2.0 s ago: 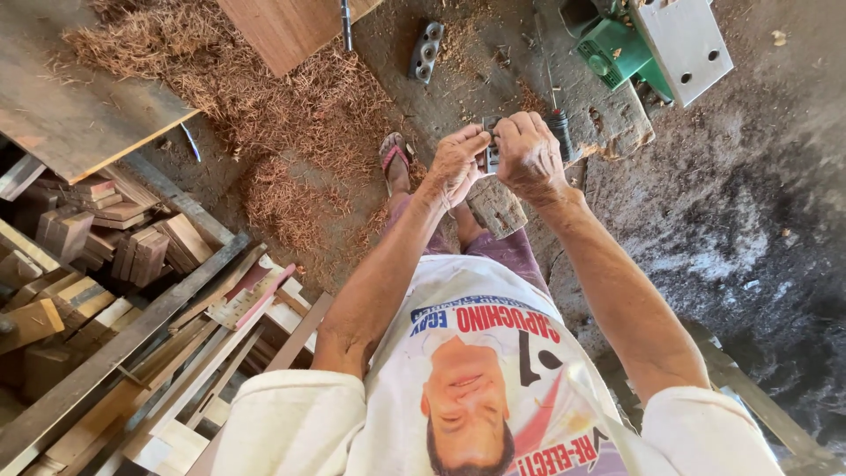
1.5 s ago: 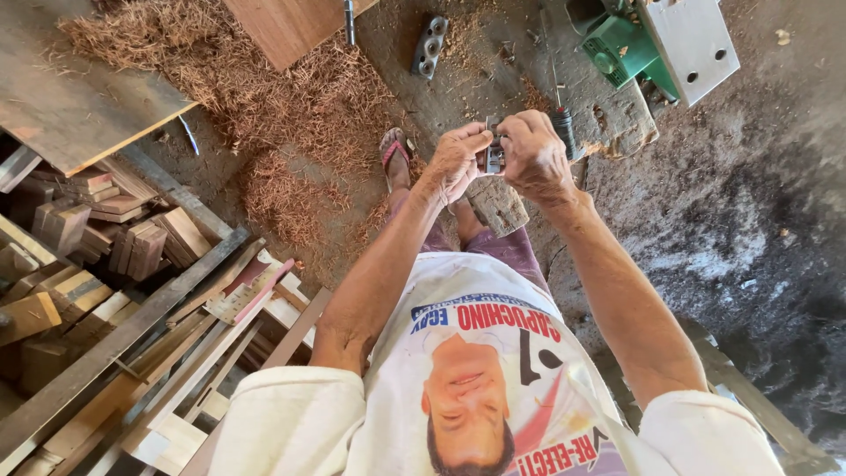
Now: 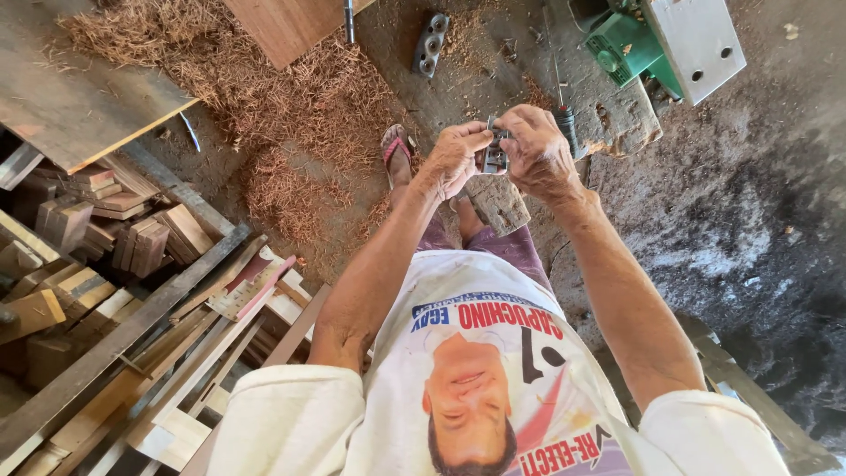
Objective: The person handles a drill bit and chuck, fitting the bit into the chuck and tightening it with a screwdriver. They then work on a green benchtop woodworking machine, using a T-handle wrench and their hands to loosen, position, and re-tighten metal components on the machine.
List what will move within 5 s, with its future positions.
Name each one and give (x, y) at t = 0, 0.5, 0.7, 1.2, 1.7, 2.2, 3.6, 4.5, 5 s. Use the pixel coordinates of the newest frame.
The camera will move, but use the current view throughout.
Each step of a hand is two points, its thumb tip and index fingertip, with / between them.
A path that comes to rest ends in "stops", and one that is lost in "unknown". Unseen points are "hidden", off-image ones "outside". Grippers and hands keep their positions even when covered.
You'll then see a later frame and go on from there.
right hand: (505, 149)/(504, 117) (494, 170)/(497, 119) (494, 170)/(496, 123) (491, 182)/(497, 120) (491, 172)/(498, 121) (499, 142)/(508, 143) (492, 171)/(495, 122) (494, 158)/(497, 157) (490, 185)/(497, 122)

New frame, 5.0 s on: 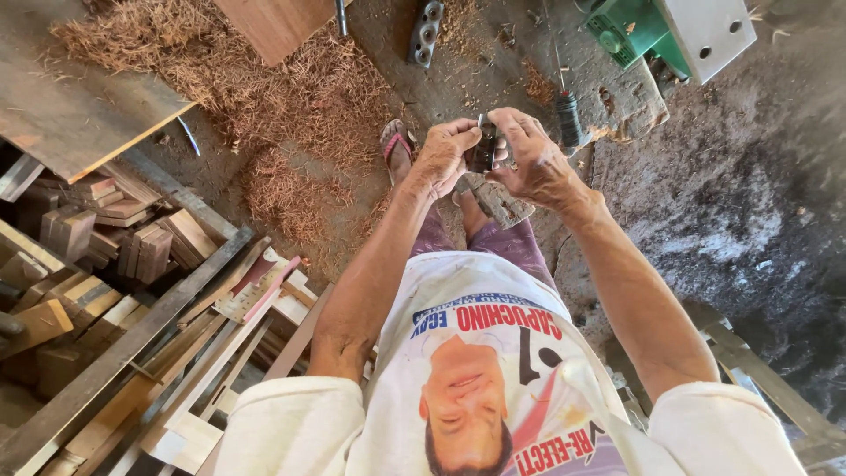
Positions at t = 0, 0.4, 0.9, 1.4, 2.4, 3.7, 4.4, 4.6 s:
notched metal blade-holder plate: (481, 145) (486, 146) (492, 137) (483, 135) (451, 103) (428, 149) (438, 155) (437, 152)
flat steel planer blade: (488, 153) (493, 153) (498, 147) (495, 149) (467, 150) (465, 141) (466, 142) (473, 138)
left hand: (479, 126)/(492, 125) (486, 127)/(498, 126) (487, 125)/(499, 124) (486, 124)/(497, 122) (443, 103)/(445, 100) (420, 141)/(431, 142) (438, 152)/(441, 151) (436, 151)/(441, 151)
right hand: (491, 178)/(496, 112) (496, 175)/(497, 117) (508, 141)/(508, 145) (504, 140)/(504, 140) (478, 131)/(483, 130) (479, 117)/(481, 113) (477, 114)/(480, 117) (504, 114)/(504, 121)

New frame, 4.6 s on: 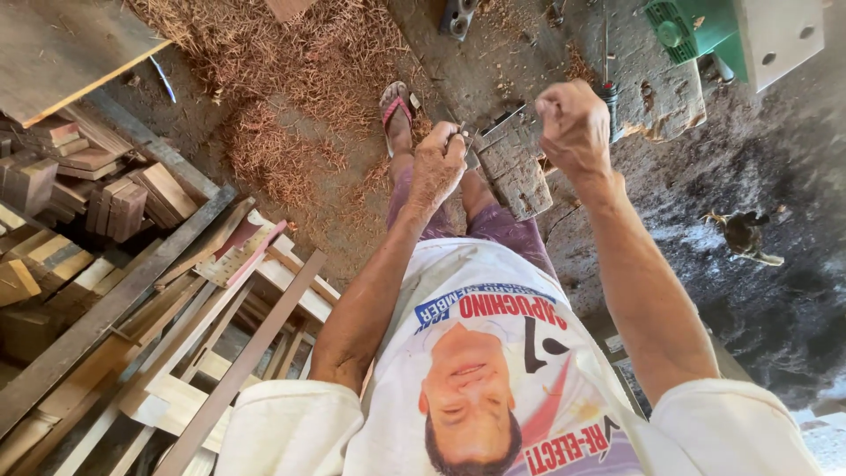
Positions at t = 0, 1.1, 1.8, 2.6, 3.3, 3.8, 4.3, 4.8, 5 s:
notched metal blade-holder plate: (459, 138) (449, 147) (484, 142) (478, 140) (474, 142) (444, 121) (505, 153) (506, 157) (510, 148)
left hand: (459, 137)/(463, 136) (466, 142)/(457, 136) (482, 146)/(481, 130) (483, 138)/(480, 137) (487, 144)/(478, 131) (449, 128)/(447, 110) (511, 138)/(504, 149) (511, 142)/(510, 152) (514, 145)/(512, 159)
right hand: (539, 104)/(538, 111) (521, 115)/(529, 108) (529, 122)/(531, 121) (503, 118)/(505, 123) (508, 102)/(512, 92) (532, 95)/(534, 98) (518, 144)/(518, 140) (519, 152)/(527, 147) (523, 150)/(528, 145)

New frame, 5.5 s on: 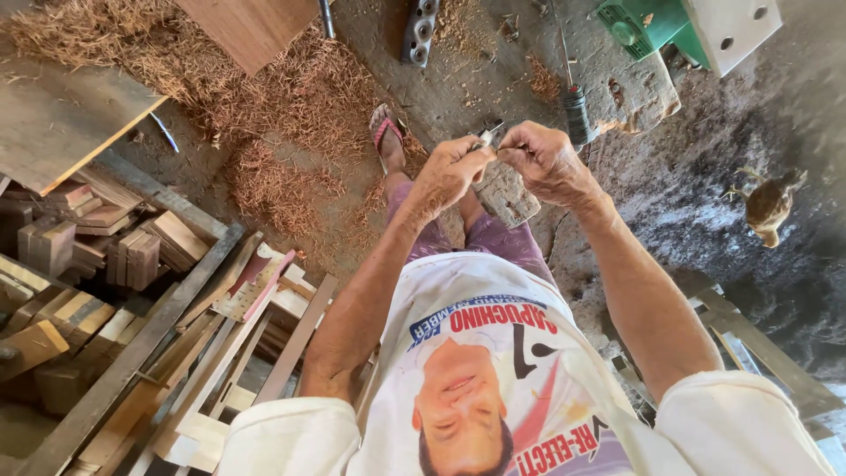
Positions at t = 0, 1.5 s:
notched metal blade-holder plate: (486, 141) (462, 99)
left hand: (486, 153)/(487, 167) (448, 107)/(449, 100)
right hand: (502, 155)/(507, 153) (492, 118)/(491, 112)

